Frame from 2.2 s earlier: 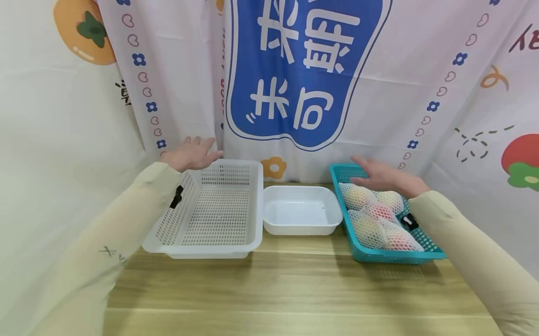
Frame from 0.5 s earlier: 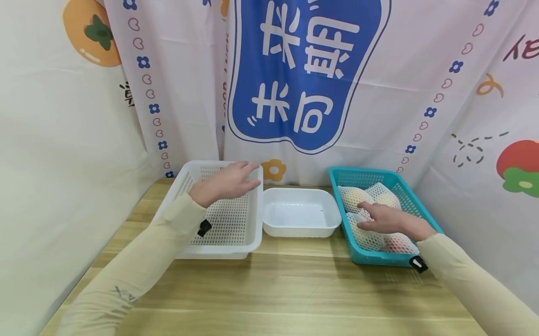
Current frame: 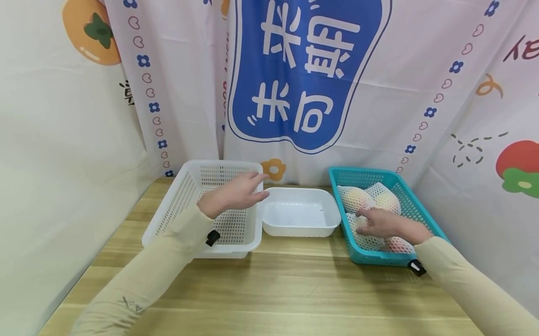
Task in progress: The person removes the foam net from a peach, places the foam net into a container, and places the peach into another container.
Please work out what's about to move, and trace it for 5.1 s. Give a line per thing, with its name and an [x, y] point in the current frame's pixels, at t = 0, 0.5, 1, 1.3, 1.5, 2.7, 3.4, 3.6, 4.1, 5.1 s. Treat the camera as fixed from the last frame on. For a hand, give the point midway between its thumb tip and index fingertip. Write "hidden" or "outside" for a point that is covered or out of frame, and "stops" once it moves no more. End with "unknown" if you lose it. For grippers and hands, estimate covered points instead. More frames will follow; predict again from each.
yellow peach: [366, 237] [366, 237] [366, 237] [360, 234] [360, 233] [361, 209] [340, 220] [332, 224] [316, 237] [302, 266]
white foam net: [365, 236] [365, 236] [365, 236] [359, 232] [358, 231] [359, 211] [341, 224] [333, 228] [316, 241] [304, 268]
left hand: [261, 185] [263, 195] [269, 204] [273, 209] [276, 211] [302, 217] [306, 231] [304, 230] [297, 239] [286, 266]
right hand: [346, 224] [345, 227] [344, 228] [344, 229] [345, 230] [351, 206] [331, 216] [324, 220] [308, 233] [296, 258]

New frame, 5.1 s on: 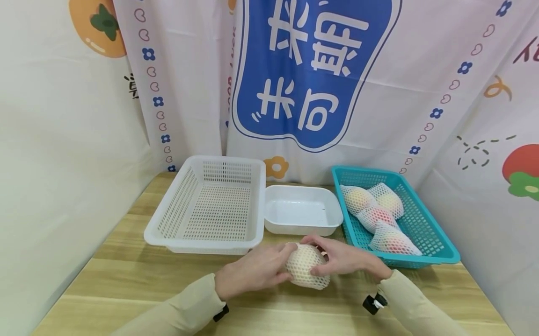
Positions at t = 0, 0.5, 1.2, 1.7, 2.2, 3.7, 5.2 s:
yellow peach: [305, 265] [303, 271] [301, 271] [299, 271] [297, 271] [295, 271] [286, 251]
left hand: [287, 264] [285, 271] [290, 271] [293, 272] [296, 270] [290, 256] [286, 246]
right hand: [297, 256] [296, 260] [297, 261] [295, 260] [298, 259] [306, 245] [300, 257]

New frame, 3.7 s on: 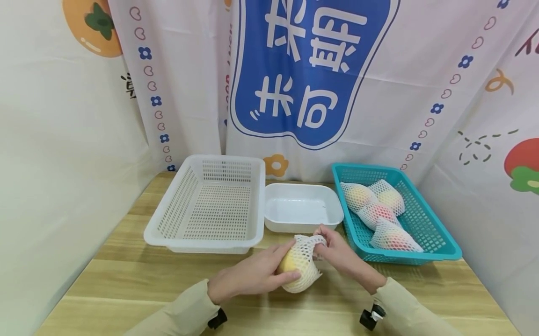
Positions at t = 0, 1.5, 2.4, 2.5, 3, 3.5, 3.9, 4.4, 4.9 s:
yellow peach: [296, 270] [287, 250] [269, 212] [267, 210] [259, 189] [247, 167] [241, 161] [236, 164] [234, 170]
white foam net: [305, 263] [304, 266] [298, 231] [298, 230] [298, 206] [286, 196] [286, 196] [285, 202] [284, 204]
left hand: [290, 255] [286, 245] [264, 207] [262, 202] [254, 185] [242, 162] [235, 157] [230, 164] [226, 169]
right hand: [307, 244] [301, 256] [297, 221] [298, 219] [299, 198] [285, 188] [287, 189] [285, 196] [284, 204]

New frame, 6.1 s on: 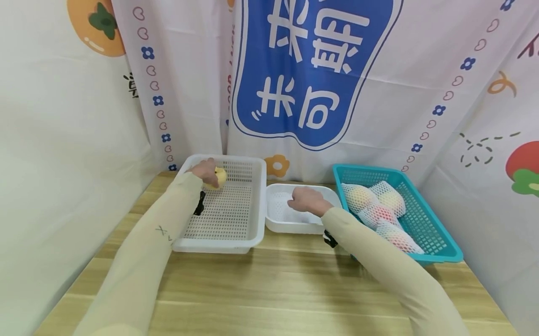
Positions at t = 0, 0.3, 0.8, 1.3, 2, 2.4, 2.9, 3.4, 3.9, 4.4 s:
white foam net: [400, 239] [400, 239] [400, 239] [400, 239] [400, 239] [400, 239] [400, 239] [400, 239] [400, 239] [389, 239]
left hand: [209, 176] [208, 176] [206, 176] [211, 168] [222, 158] [234, 160] [252, 168] [261, 181] [269, 198] [273, 216]
right hand: [287, 204] [287, 203] [291, 201] [298, 195] [310, 189] [318, 191] [336, 206] [353, 217] [371, 225] [380, 236]

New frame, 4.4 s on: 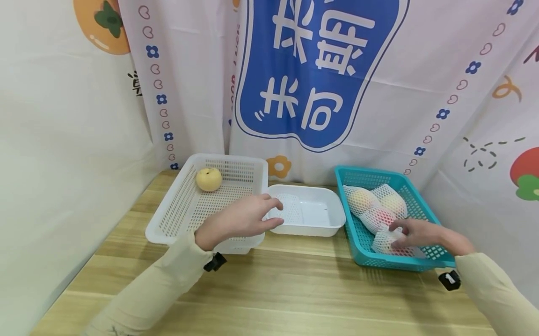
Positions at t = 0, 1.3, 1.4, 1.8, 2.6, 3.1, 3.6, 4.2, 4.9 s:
pink-red peach: [394, 245] [385, 243] [384, 241] [384, 232] [368, 216] [354, 223] [331, 248] [317, 265] [305, 279]
white foam net: [393, 243] [383, 242] [382, 240] [381, 231] [365, 216] [351, 223] [327, 247] [314, 264] [303, 278]
left hand: [274, 217] [271, 236] [270, 237] [271, 239] [286, 252] [299, 250] [293, 251] [283, 256] [277, 274]
right hand: [381, 239] [373, 243] [373, 242] [370, 229] [354, 212] [340, 219] [316, 243] [303, 259] [291, 272]

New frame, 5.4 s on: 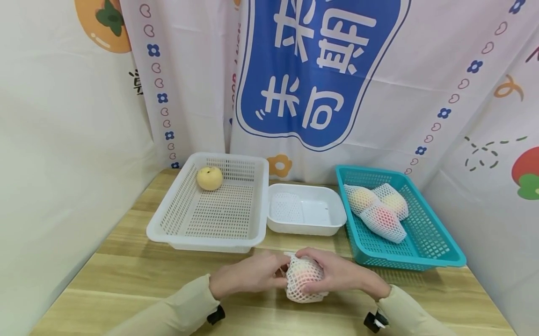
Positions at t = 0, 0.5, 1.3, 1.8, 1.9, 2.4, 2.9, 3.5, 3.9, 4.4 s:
pink-red peach: [305, 279] [303, 276] [299, 270] [297, 268] [297, 268] [292, 272] [288, 271] [283, 257] [284, 243] [278, 220]
white foam net: [305, 278] [302, 275] [299, 268] [299, 266] [299, 266] [302, 273] [306, 274] [307, 274] [309, 271] [311, 229]
left hand: [282, 278] [280, 277] [278, 276] [278, 273] [278, 272] [278, 278] [283, 275] [281, 258] [279, 242] [272, 220]
right hand: [290, 272] [289, 263] [291, 261] [291, 259] [291, 258] [293, 267] [299, 266] [303, 266] [304, 257] [311, 222]

